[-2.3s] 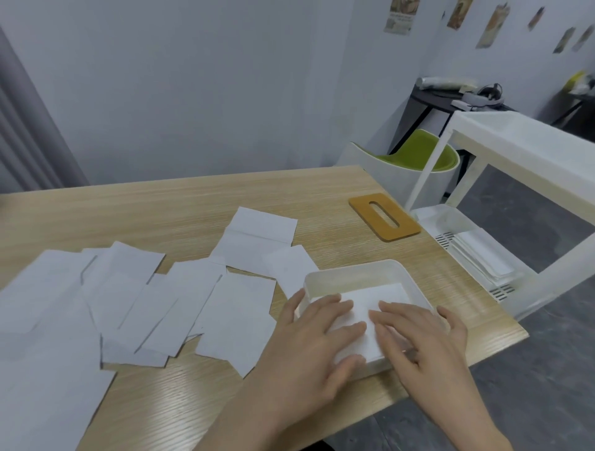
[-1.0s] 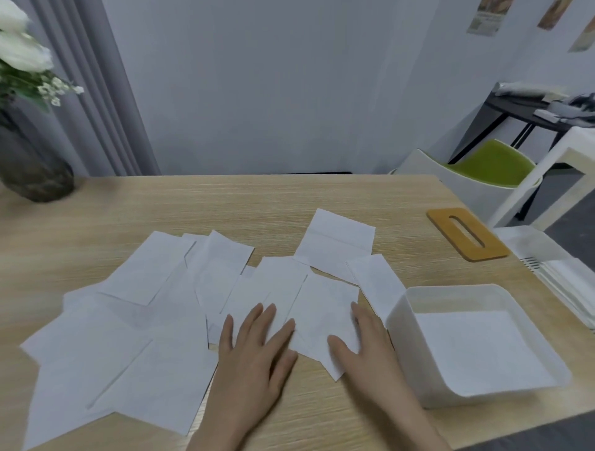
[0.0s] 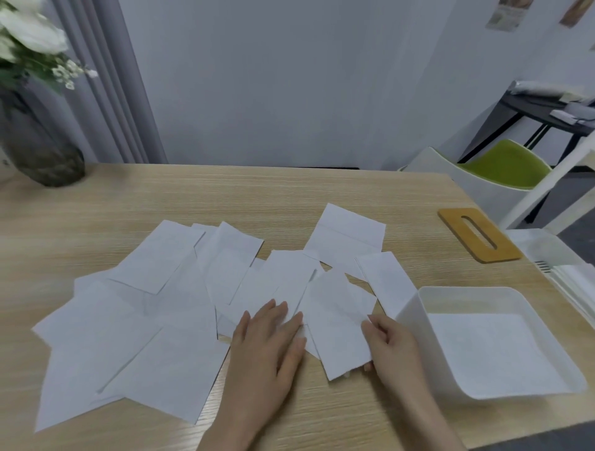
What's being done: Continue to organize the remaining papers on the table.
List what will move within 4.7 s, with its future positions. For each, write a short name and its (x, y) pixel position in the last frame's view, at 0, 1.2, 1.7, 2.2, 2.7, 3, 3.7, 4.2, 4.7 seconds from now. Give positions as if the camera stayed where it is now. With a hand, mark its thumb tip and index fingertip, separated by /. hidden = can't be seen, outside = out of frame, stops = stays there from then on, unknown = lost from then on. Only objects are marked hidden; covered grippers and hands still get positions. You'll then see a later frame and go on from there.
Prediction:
small stack of white papers: (337, 324) (298, 329) (283, 334) (284, 337) (284, 338) (285, 338) (285, 342) (288, 341) (275, 340)
white paper sheet: (363, 302) (363, 302) (363, 302) (331, 327) (328, 326) (349, 309) (271, 337) (275, 337) (259, 338)
left hand: (302, 335)/(304, 313) (279, 327)/(253, 290) (266, 335)/(267, 315) (264, 333)/(269, 319) (264, 327)/(270, 319) (261, 323)/(268, 318) (264, 325)/(270, 322) (256, 324)/(270, 319) (250, 332)/(253, 316)
right hand: (366, 325)/(359, 338) (322, 349)/(314, 339) (343, 331)/(364, 305) (342, 327)/(352, 315) (348, 322)/(350, 337) (378, 307)/(375, 312) (303, 329)/(301, 337) (306, 332)/(303, 340) (299, 328)/(289, 333)

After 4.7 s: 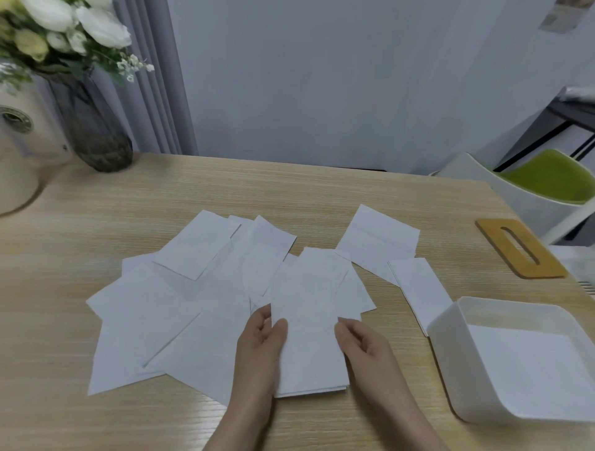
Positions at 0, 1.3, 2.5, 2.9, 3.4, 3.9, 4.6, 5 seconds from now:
small stack of white papers: (308, 335) (265, 321) (285, 328) (291, 330) (300, 331) (309, 350) (308, 323) (333, 318)
white paper sheet: (325, 264) (322, 289) (284, 322) (289, 327) hidden hidden hidden hidden
left hand: (284, 325)/(287, 310) (251, 326)/(254, 309) (259, 310)/(275, 308) (267, 324)/(274, 308) (284, 316)/(282, 297) (280, 325)/(283, 316) (286, 315)/(280, 299) (299, 315)/(276, 269)
right hand: (333, 326)/(322, 329) (335, 297)/(332, 297) (310, 322)/(305, 331) (315, 313)/(315, 302) (319, 324)/(309, 290) (325, 329)/(322, 300) (334, 323)/(327, 304) (369, 324)/(370, 281)

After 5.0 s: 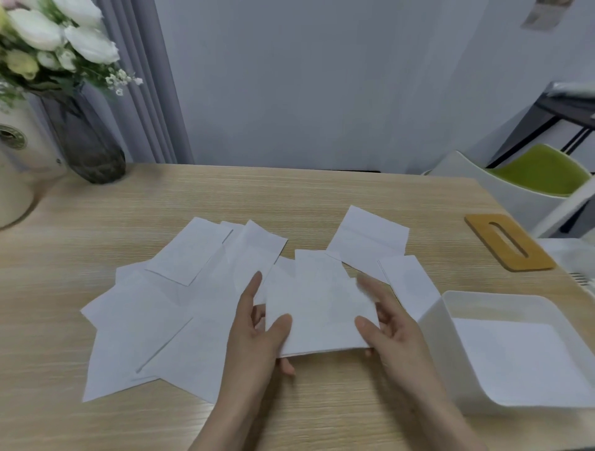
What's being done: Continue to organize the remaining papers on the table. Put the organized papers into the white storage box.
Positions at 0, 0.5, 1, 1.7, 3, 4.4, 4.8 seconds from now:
small stack of white papers: (321, 316) (393, 305) (524, 350) (515, 359) (511, 348) (519, 360) (519, 360)
left hand: (288, 315)/(264, 271) (355, 310)/(349, 278) (479, 345)/(497, 321) (493, 369)/(487, 357) (540, 393)/(504, 377) (287, 356)/(288, 341) (292, 349)/(292, 333)
right hand: (356, 321)/(355, 279) (439, 311)/(438, 300) (578, 350)/(583, 341) (574, 368)/(561, 358) (534, 375)/(491, 361) (335, 339)/(329, 315) (345, 309)/(345, 295)

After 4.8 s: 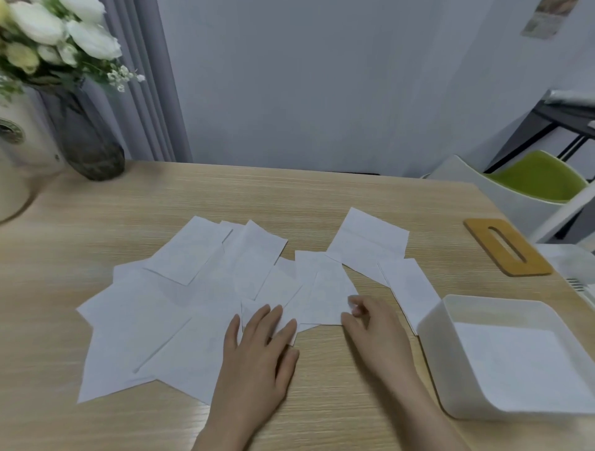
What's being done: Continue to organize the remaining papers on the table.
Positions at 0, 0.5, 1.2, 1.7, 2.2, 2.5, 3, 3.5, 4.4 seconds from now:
small stack of white papers: (324, 290) (325, 290) (336, 297) (338, 310) (329, 327) (321, 339) (293, 330) (291, 330) (285, 325)
white paper sheet: (410, 290) (410, 290) (410, 290) (410, 290) (410, 290) (410, 290) (410, 290) (411, 284) (339, 317)
left hand: (292, 351)/(292, 335) (291, 351)/(290, 334) (291, 349)/(292, 332) (311, 308)/(329, 315) (310, 335)/(316, 316) (310, 335)/(318, 320) (284, 326)/(290, 321) (281, 326)/(290, 311) (271, 323)/(274, 307)
right hand: (345, 312)/(345, 297) (332, 292)/(350, 308) (359, 308)/(353, 315) (360, 324)/(356, 330) (350, 346)/(349, 355) (345, 355)/(352, 365) (352, 310)/(359, 296) (362, 303)/(387, 288) (339, 310)/(342, 305)

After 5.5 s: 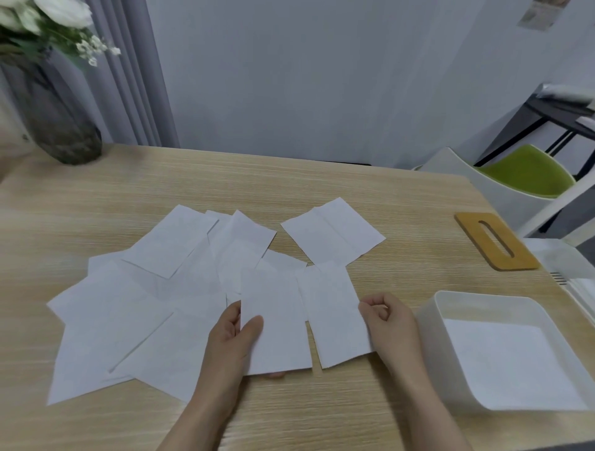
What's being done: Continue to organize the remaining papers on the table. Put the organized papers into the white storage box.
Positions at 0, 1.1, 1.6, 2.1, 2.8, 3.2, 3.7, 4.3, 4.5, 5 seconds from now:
small stack of white papers: (274, 322) (276, 322) (278, 322) (280, 322) (294, 348) (285, 304) (304, 301) (420, 310) (490, 334) (509, 359)
white paper sheet: (335, 316) (296, 315) (273, 318) (274, 320) hidden hidden hidden hidden hidden hidden
left hand: (260, 321)/(266, 306) (248, 311)/(258, 292) (244, 302)/(258, 289) (263, 323)/(259, 296) (260, 303)/(247, 278) (244, 298)/(224, 269) (267, 307)/(265, 279) (392, 324)/(390, 290) (467, 346)/(468, 317) (496, 367)/(482, 345)
right hand: (361, 306)/(358, 307) (316, 316)/(314, 319) (296, 317)/(296, 321) (296, 316)/(304, 291) (315, 320)/(294, 300) (313, 308)/(328, 263) (333, 311)/(327, 289) (474, 313)/(481, 297) (548, 332)/(553, 316) (562, 364)/(559, 354)

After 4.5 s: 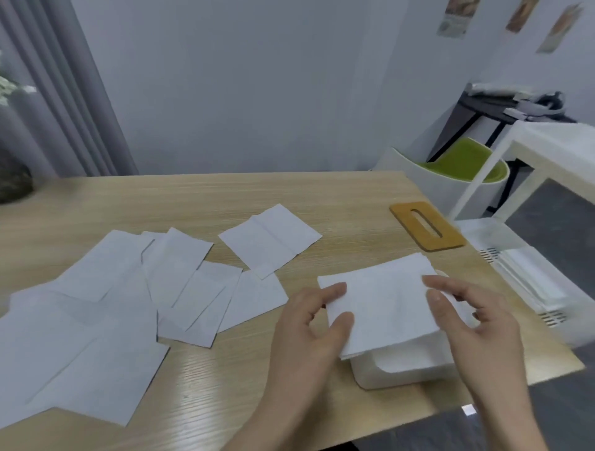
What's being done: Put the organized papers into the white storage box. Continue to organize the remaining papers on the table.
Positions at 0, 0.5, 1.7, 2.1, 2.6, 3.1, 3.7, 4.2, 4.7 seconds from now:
white storage box: (416, 339) (416, 339) (363, 302) (362, 302) (373, 301) (388, 296) stops
small stack of white papers: (383, 304) (416, 327) (372, 296) (372, 297) (367, 293) stops
white paper sheet: (42, 344) (42, 344) (42, 344) (42, 344) (42, 344) (42, 344) (42, 344) (42, 344) (58, 350)
left hand: (353, 316)/(353, 290) (394, 334)/(389, 317) (348, 300)/(350, 279) (355, 299)/(351, 276) (327, 306)/(325, 276) (211, 331)/(220, 305) (90, 362)/(104, 337) (61, 374)/(56, 354) (52, 397)/(59, 382)
right hand: (426, 293)/(423, 278) (458, 323)/(452, 314) (412, 296)/(402, 289) (402, 301)/(397, 296) (385, 299)/(380, 300) (272, 299)/(266, 293) (204, 361)/(196, 357) (171, 354)/(159, 353) (89, 345)/(87, 377)

